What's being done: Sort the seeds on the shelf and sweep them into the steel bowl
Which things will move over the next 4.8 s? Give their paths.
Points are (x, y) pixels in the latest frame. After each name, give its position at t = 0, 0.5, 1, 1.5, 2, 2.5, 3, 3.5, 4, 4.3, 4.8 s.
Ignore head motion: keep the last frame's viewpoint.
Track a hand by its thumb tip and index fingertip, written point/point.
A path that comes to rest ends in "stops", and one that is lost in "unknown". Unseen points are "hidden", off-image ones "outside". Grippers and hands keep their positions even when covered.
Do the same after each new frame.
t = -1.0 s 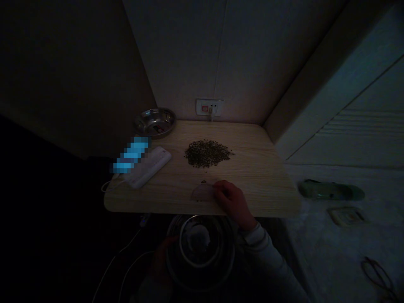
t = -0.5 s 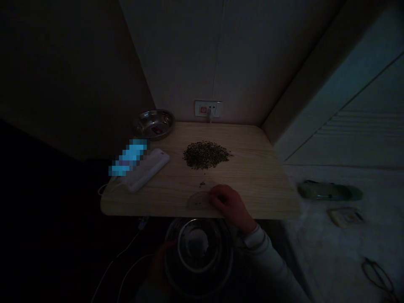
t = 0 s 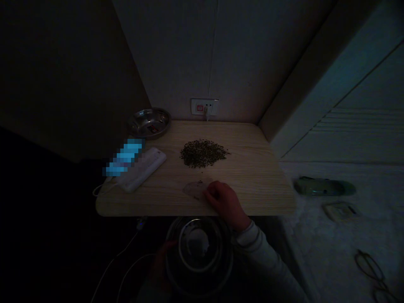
clear plastic scraper: (195, 190) (209, 179) (207, 188) (205, 190) (205, 190) (203, 192) (195, 198) (198, 199) (213, 188) (212, 193) (210, 197)
large steel basin with small steel bowl nested inside: (199, 252) (199, 252) (199, 252) (194, 250) (194, 248) (193, 248) (191, 247) (193, 247) (207, 251) (203, 251) (201, 251)
left hand: (173, 233)/(179, 228) (172, 233)/(180, 230) (178, 247)/(177, 245) (175, 243)/(174, 242) (171, 244)/(172, 241) (173, 240)/(173, 240) (172, 239)/(174, 239) (172, 244)/(171, 240) (187, 241)/(187, 242) (180, 247)/(181, 241) (179, 244)/(180, 241)
right hand: (205, 193)/(208, 193) (220, 184)/(219, 183) (219, 186)/(217, 185) (217, 188)/(215, 187) (215, 189)/(214, 188) (213, 190)/(212, 190) (207, 198)/(205, 196) (212, 197)/(210, 196) (225, 190)/(222, 189) (224, 192)/(222, 191) (222, 195)/(220, 195)

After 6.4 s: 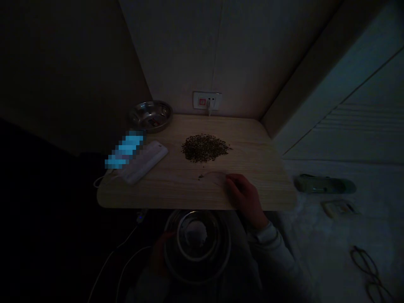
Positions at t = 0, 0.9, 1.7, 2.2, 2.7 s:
clear plastic scraper: (215, 178) (207, 177) (205, 178) (201, 178) (202, 185)
right hand: (229, 182)/(226, 179) (219, 180)/(215, 176) (218, 184)/(214, 180) (210, 186)/(211, 183) (210, 193)/(211, 189)

